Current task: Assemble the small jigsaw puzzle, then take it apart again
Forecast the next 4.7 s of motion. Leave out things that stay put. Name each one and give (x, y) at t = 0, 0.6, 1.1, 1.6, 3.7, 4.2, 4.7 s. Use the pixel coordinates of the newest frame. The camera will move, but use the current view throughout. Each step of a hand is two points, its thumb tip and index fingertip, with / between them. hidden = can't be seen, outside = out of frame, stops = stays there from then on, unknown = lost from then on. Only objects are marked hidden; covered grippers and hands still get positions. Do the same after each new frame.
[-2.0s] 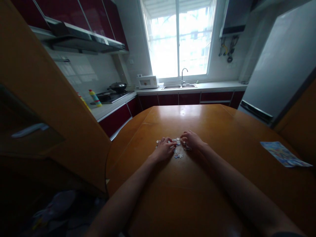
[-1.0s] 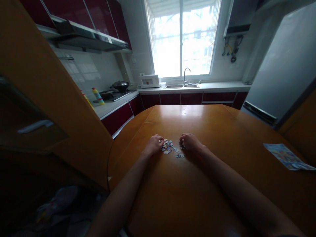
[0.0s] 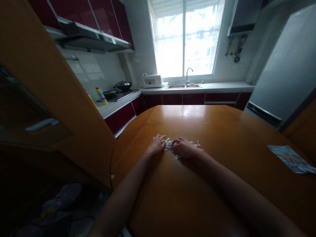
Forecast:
blue puzzle picture sheet: (291, 159) (291, 159) (291, 159) (291, 159) hidden (285, 167) (224, 141)
left hand: (166, 142)/(167, 137) (165, 142)/(167, 140) (165, 143)/(165, 139) (163, 141)/(164, 136) (186, 141)/(187, 134) (176, 138)/(177, 133) (174, 136)/(174, 133)
right hand: (176, 151)/(172, 150) (174, 147)/(174, 149) (173, 148)/(170, 148) (174, 144)/(175, 148) unknown

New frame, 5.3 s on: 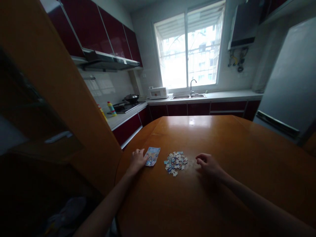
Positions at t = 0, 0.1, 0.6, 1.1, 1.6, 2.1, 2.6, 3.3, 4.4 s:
pile of small jigsaw pieces: (176, 163) (176, 163) (173, 157) (166, 156) (169, 156) (169, 156) (172, 155) (190, 163) (198, 174)
left hand: (150, 154)/(149, 149) (157, 155)/(158, 148) (181, 163)/(186, 156) (188, 154)/(186, 145) (203, 163)/(200, 154) (201, 162)/(199, 153) (174, 152)/(171, 147) (196, 167)/(196, 158) (189, 166)/(189, 160)
right hand: (197, 159)/(196, 160) (201, 159)/(199, 161) (210, 160)/(207, 162) (218, 160)/(212, 156) (210, 166)/(211, 156) unknown

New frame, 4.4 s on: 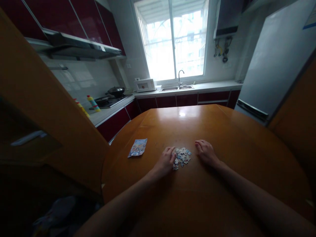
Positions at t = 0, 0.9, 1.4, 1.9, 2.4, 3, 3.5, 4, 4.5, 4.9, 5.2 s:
pile of small jigsaw pieces: (181, 158) (179, 158) (179, 158) (179, 158) (179, 158) (187, 164) (192, 168) stops
blue puzzle picture sheet: (138, 147) (154, 141) (214, 140) (226, 141) (230, 141) (234, 141) stops
left hand: (174, 153)/(175, 148) (156, 147)/(157, 148) (182, 147)/(184, 145) (168, 148)/(170, 148) (176, 162)/(177, 155) (183, 154)/(186, 152) (171, 158)/(169, 157) (178, 152)/(179, 150) (179, 152)/(179, 152) (181, 162)/(181, 162) (181, 165)/(179, 163)
right hand: (197, 143)/(195, 143) (190, 143)/(188, 143) (219, 142)/(221, 140) (231, 141)/(232, 138) (227, 139)/(225, 138) (190, 155)/(185, 153) (197, 160)/(195, 160) (200, 156)/(196, 156) (199, 160)/(196, 161) (202, 153)/(201, 155) (206, 152)/(205, 155)

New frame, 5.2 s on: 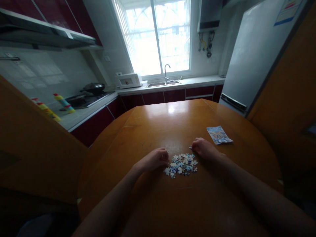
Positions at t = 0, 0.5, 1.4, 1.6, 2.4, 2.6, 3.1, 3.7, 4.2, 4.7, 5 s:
left hand: (169, 164)/(167, 162) (168, 157)/(169, 158) (176, 157)/(174, 155) (178, 154)/(176, 154) (171, 153)/(172, 152) (171, 148)/(173, 149) (179, 157)/(179, 156) (181, 158)/(180, 158) (181, 156)/(182, 156) (179, 155)/(179, 156) (167, 146)/(167, 148)
right hand: (194, 148)/(193, 151) (185, 156)/(184, 158) (193, 151)/(192, 153) (181, 154)/(180, 154) (197, 142)/(198, 143) (199, 142)/(199, 143) (183, 154)/(182, 156) (187, 150)/(186, 152) (190, 160)/(188, 159) (193, 159)/(191, 159) (193, 159)/(191, 160)

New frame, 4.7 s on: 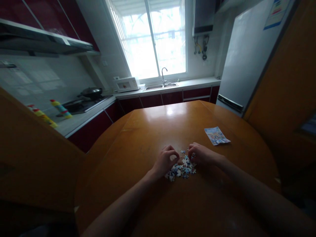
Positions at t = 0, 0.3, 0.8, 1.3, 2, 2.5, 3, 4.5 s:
left hand: (178, 157)/(178, 158) (165, 148)/(166, 151) (165, 152)/(167, 154) (173, 158)/(174, 160) (175, 163)/(177, 163) (170, 164)/(171, 164) (171, 167)/(171, 167) (168, 167)/(168, 170)
right hand: (192, 161)/(190, 161) (192, 161)/(190, 162) (198, 145)/(197, 146) (200, 149)/(198, 150) (199, 163)/(198, 164) (201, 161)/(199, 163) (190, 161)/(190, 163) (188, 158)/(189, 160)

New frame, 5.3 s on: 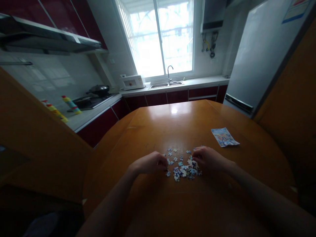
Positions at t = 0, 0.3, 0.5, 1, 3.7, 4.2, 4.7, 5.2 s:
left hand: (166, 170)/(167, 172) (162, 171)/(162, 168) (160, 169)/(159, 167) (177, 181)/(183, 174) unknown
right hand: (194, 159)/(195, 162) (194, 159)/(195, 162) (194, 159)/(195, 162) (185, 177)/(182, 175) (179, 182)/(179, 186) (182, 173)/(181, 175) (183, 168)/(183, 171) (188, 158)/(188, 161)

